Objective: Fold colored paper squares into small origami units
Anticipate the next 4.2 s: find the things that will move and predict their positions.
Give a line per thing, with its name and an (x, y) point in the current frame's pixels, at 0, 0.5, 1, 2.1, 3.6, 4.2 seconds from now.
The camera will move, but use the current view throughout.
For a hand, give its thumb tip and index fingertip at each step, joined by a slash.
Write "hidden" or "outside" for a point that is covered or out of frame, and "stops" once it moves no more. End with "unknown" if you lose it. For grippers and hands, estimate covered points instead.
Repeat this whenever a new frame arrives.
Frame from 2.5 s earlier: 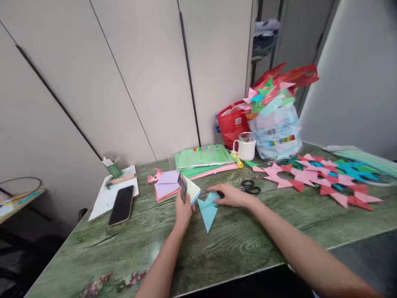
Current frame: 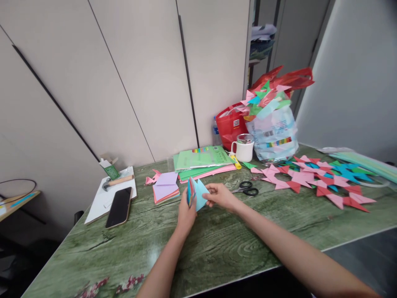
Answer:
stack of colored paper squares: (192, 193) (197, 195) (203, 198) (206, 200) (201, 203) (202, 201)
left hand: (197, 196)/(191, 187) (210, 204)/(198, 186) (204, 198)/(204, 199) (204, 200)/(204, 197) (212, 208)/(207, 209) (214, 210)/(207, 215)
right hand: (202, 196)/(202, 195) (203, 188)/(196, 195) (208, 192)/(202, 175) (203, 186)/(195, 189) (206, 184)/(205, 195) (207, 183)/(206, 193)

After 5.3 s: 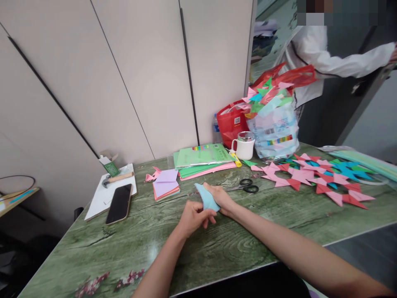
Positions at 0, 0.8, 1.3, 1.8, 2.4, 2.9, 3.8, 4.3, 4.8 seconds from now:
stack of colored paper squares: (207, 199) (206, 195) (208, 193) (205, 193) (206, 202) (209, 203) (200, 188) stops
left hand: (216, 210)/(215, 222) (213, 204)/(212, 218) (214, 205)/(211, 215) (208, 199)/(207, 204) (214, 208)/(212, 221) (219, 215)/(210, 231) (205, 195)/(203, 199) (201, 193)/(198, 194) (201, 194)/(196, 189)
right hand: (204, 184)/(204, 195) (204, 182)/(208, 194) (207, 180)/(211, 192) (208, 177)/(206, 184) (203, 185)/(208, 197) (201, 188)/(209, 199) (204, 185)/(204, 181) (207, 185)/(205, 180) (207, 185)/(209, 182)

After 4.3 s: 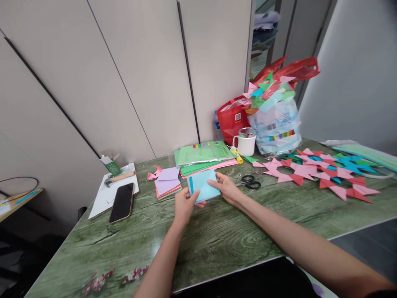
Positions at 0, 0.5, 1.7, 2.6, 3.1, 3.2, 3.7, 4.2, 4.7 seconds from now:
stack of colored paper squares: (203, 185) (202, 187) (199, 187) (209, 203) (209, 194) (211, 196) (212, 187) (207, 188) (192, 181)
left hand: (202, 190)/(200, 191) (202, 191)/(198, 186) (198, 186)/(196, 186) (209, 195)/(212, 197) (212, 196)/(207, 198) (212, 196)/(205, 194) (214, 203)/(205, 180) (210, 195)/(211, 187) (180, 180)/(188, 179)
right hand: (209, 182)/(207, 177) (209, 182)/(210, 179) (208, 183)/(209, 179) (213, 194)/(200, 182) (212, 181)/(208, 180) (213, 181)/(208, 180) (216, 173)/(218, 177) (210, 176)/(209, 182) (219, 192)/(222, 185)

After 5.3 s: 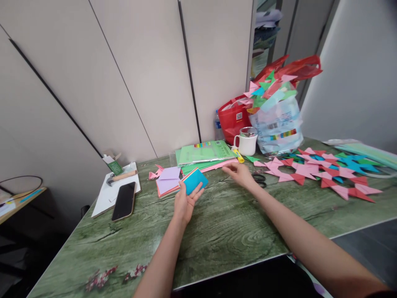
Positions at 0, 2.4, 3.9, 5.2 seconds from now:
stack of colored paper squares: (195, 181) (203, 188) (203, 184) (203, 182)
right hand: (225, 172)/(223, 170) (208, 184)/(210, 185) (209, 181)/(210, 179) (205, 190)/(208, 166)

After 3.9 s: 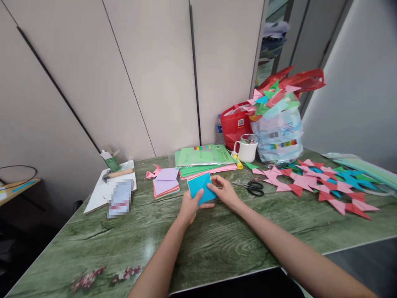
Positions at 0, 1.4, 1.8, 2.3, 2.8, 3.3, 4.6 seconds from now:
stack of colored paper squares: (201, 188) (201, 186) (207, 187) (210, 190) (211, 192) (211, 191) (210, 198)
left hand: (207, 190)/(206, 185) (208, 194)/(209, 190) (209, 199)/(211, 182) (210, 203)/(215, 195) (213, 206)/(213, 198) (210, 206)/(212, 199) (212, 205)/(212, 186)
right hand: (207, 185)/(208, 183) (203, 194)/(207, 170) (200, 196)/(206, 173) (202, 192)/(208, 178) (203, 193)/(210, 186) (202, 194)/(209, 186) (209, 185)/(203, 185)

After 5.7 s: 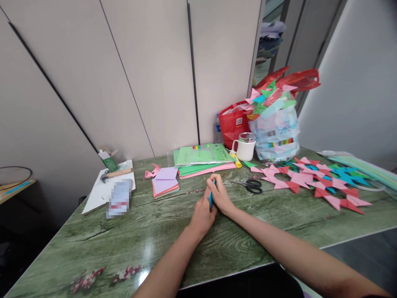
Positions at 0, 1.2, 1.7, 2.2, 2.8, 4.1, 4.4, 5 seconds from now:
stack of colored paper squares: (212, 197) (213, 197) (212, 197) (211, 196) (205, 190) (200, 193) stops

